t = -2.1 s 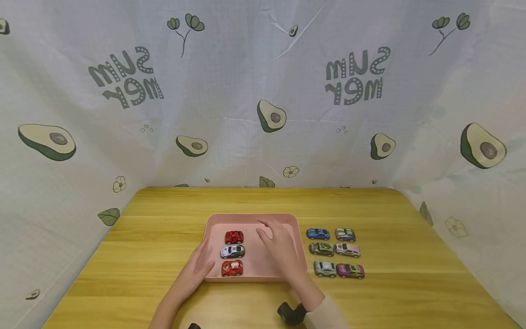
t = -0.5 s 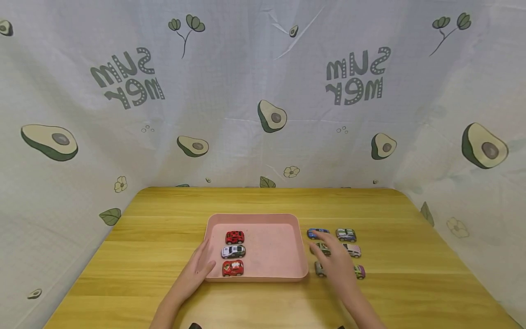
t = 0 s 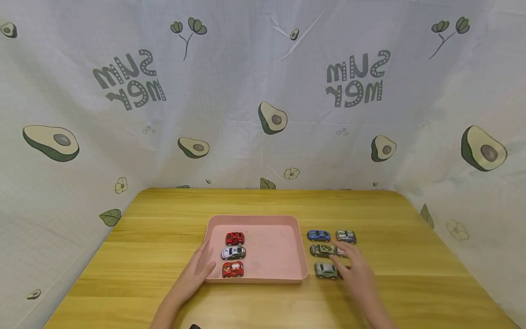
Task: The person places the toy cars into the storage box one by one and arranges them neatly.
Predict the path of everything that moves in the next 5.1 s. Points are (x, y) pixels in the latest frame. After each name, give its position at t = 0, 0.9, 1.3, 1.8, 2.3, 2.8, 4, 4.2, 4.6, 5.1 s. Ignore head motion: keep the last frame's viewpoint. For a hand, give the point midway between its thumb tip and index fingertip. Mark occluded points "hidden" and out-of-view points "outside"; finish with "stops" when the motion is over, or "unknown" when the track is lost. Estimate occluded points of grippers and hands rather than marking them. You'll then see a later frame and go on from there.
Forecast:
purple toy car: (352, 272) (352, 272) (351, 272) (353, 272) (355, 267) (352, 259) (298, 252) (288, 256) (270, 262) (263, 268)
right hand: (343, 251) (358, 266) (360, 270) (362, 273) (365, 267) (362, 261) (306, 254) (296, 258) (277, 265) (270, 271)

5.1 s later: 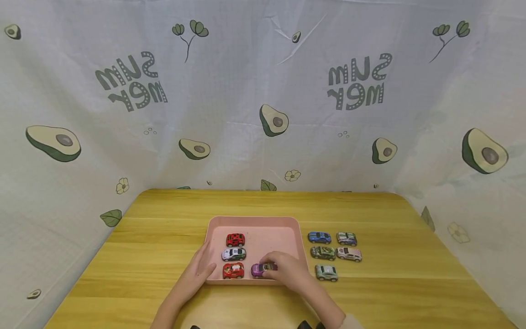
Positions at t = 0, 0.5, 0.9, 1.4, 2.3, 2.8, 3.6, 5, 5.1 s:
pink and white toy car: (349, 254) (349, 254) (349, 254) (349, 254) (349, 254) (349, 254) (348, 254) (345, 243) (343, 243)
right hand: (270, 273) (270, 275) (272, 269) (283, 260) (325, 251) (350, 250) (358, 252) (354, 245) (352, 244)

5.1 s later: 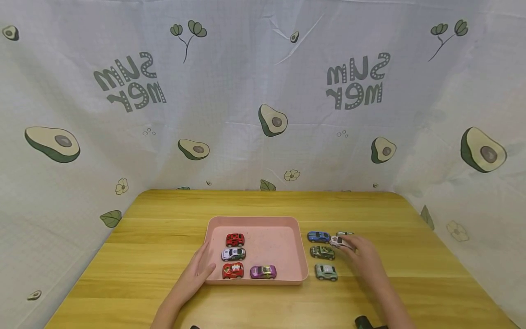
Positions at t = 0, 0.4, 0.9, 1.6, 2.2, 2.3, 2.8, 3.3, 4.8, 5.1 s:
pink and white toy car: (342, 242) (329, 238) (311, 235) (282, 240) (269, 247) (268, 247) (265, 252) stops
right hand: (351, 244) (340, 240) (320, 237) (291, 241) (277, 247) (276, 248) (273, 252) (272, 253) (309, 239) (320, 238)

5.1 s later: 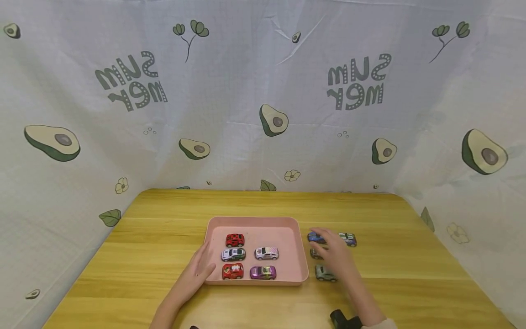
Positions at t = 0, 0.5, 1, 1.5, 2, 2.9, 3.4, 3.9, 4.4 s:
green, white and blue striped toy car: (348, 239) (348, 239) (348, 239) (343, 239) (344, 239) (338, 238) (327, 238) (309, 236) (286, 233)
right hand: (320, 238) (338, 235) (349, 233) (349, 237) (350, 238) (344, 238) (334, 239) (314, 237) (291, 234)

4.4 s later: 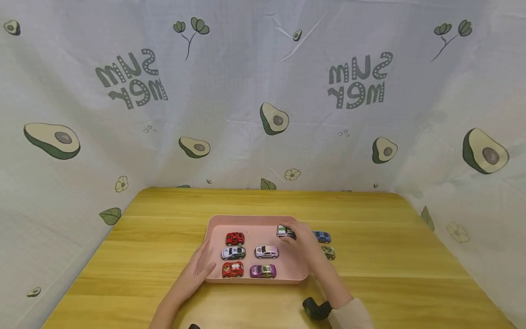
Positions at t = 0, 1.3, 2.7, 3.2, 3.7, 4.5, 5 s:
green, white and blue striped toy car: (286, 232) (264, 238) stops
right hand: (291, 233) (270, 239) (282, 236) (293, 242) (306, 249) (329, 264) (336, 277)

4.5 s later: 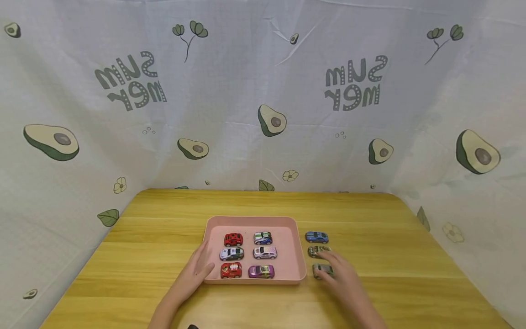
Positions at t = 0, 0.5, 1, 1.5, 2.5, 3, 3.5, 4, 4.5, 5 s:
pale silver-green toy car: (323, 271) (323, 271) (324, 271) (324, 271) (321, 261) (299, 260) (289, 263) (287, 268) stops
right hand: (327, 263) (333, 276) (333, 275) (333, 272) (331, 263) (308, 262) (298, 265) (295, 271) (294, 271) (297, 262)

